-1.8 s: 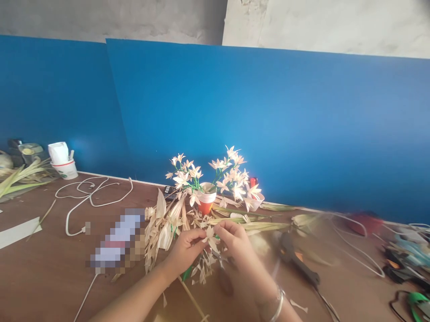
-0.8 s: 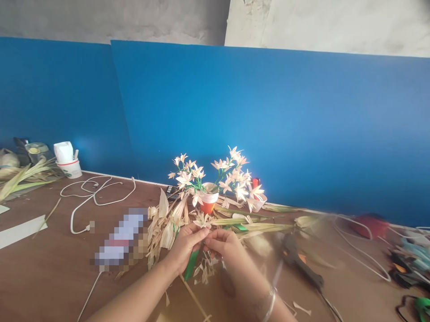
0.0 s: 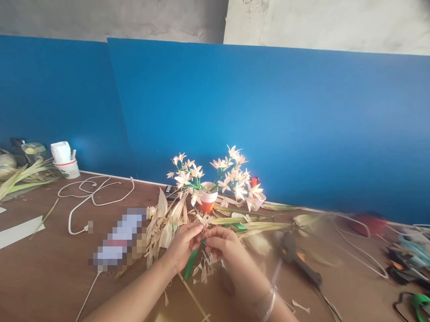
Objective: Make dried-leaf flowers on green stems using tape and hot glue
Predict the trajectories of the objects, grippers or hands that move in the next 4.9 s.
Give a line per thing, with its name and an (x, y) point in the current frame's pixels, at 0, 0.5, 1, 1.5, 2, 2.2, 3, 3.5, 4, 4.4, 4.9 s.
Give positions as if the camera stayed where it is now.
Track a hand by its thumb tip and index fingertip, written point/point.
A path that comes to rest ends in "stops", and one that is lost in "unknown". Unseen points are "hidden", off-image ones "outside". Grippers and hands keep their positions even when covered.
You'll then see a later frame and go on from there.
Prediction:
right hand: (208, 242)/(204, 239) (208, 244)/(202, 240) (207, 245)/(202, 240) (206, 243)/(201, 239) (204, 239)/(204, 242) (205, 240)/(203, 241) (204, 241)/(202, 241) (205, 240)/(204, 241) (203, 239)/(203, 245) (204, 233)/(206, 245) (203, 235)/(208, 246)

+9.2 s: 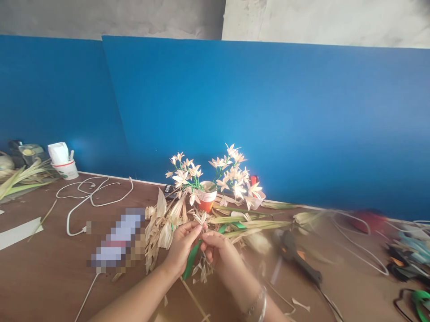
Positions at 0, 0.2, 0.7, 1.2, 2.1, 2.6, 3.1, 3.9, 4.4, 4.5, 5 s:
small dried-leaf flower on stem: (202, 220) (203, 220) (203, 220) (204, 223) (204, 223) (204, 223) (203, 226) stops
left hand: (203, 226)/(206, 228) (203, 226)/(206, 228) (205, 227)/(205, 228) (205, 229)/(203, 235) (204, 230)/(203, 239) (204, 229)/(205, 234) (202, 229)/(204, 235) (202, 231)/(206, 236) (202, 233)/(203, 240) stops
right hand: (203, 236)/(203, 241) (203, 235)/(204, 241) (203, 235)/(204, 239) (205, 238)/(205, 243) (204, 241)/(205, 245) (202, 235)/(204, 242) (211, 226)/(211, 228) (208, 233)/(207, 242) (204, 236)/(211, 241) (204, 236)/(210, 239) (203, 233)/(199, 247)

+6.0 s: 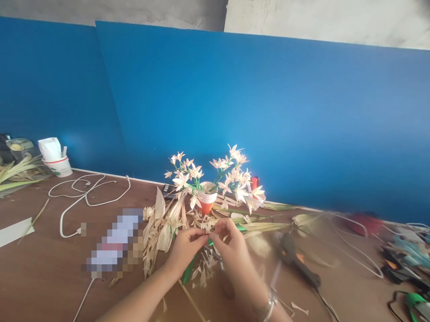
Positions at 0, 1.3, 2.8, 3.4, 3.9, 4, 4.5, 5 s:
green floral tape strip: (190, 267) (216, 241) (220, 235) (218, 234) (211, 238) (210, 239) (216, 234) (215, 236)
black hot glue gun: (293, 256) (293, 256) (293, 251) (287, 242) (229, 247) stops
right hand: (213, 236)/(215, 231) (220, 225)/(219, 228) (291, 253)/(291, 250) (278, 245)/(276, 248) (226, 248)/(228, 255) (225, 253)/(227, 258) (225, 255)/(225, 258) (224, 251)/(227, 259)

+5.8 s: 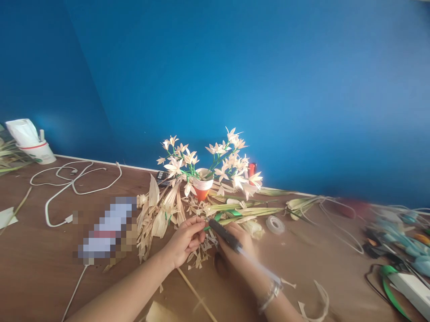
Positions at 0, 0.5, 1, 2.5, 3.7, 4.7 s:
black hot glue gun: (225, 235) (224, 236) (226, 235) (225, 237) (225, 237) (258, 236)
right hand: (220, 235)/(224, 244) (220, 236)/(225, 246) (221, 236)/(224, 245) (223, 238)/(230, 248) (223, 238)/(230, 249) (259, 244)/(256, 243)

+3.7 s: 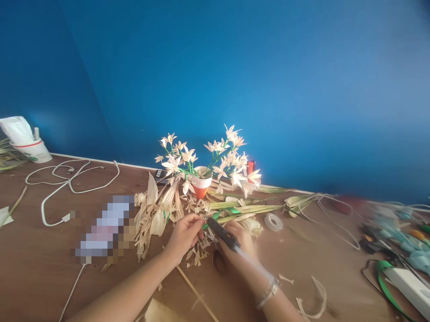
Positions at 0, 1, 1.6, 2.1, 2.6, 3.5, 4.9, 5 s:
small dried-leaf flower on stem: (202, 214) (198, 208) (190, 199) (200, 211) (214, 229) (201, 214) (199, 208) (199, 208)
green floral tape strip: (208, 223) (212, 221) (207, 224) (209, 220) (222, 226) (223, 222) (206, 223) (206, 223)
black hot glue gun: (224, 234) (257, 233) (291, 236) stops
left hand: (206, 219)/(205, 226) (203, 215)/(203, 222) (191, 207)/(193, 211) (201, 219)/(202, 225) (208, 235)/(206, 238) (201, 221)/(198, 226) (200, 216)/(198, 221) (201, 217)/(198, 222)
right hand: (221, 235)/(228, 247) (258, 241)/(255, 241) (255, 228)/(246, 224) (236, 222)/(231, 220) (230, 224)/(225, 224) (230, 206)/(226, 219) (209, 221)/(213, 225) (209, 220)/(212, 224)

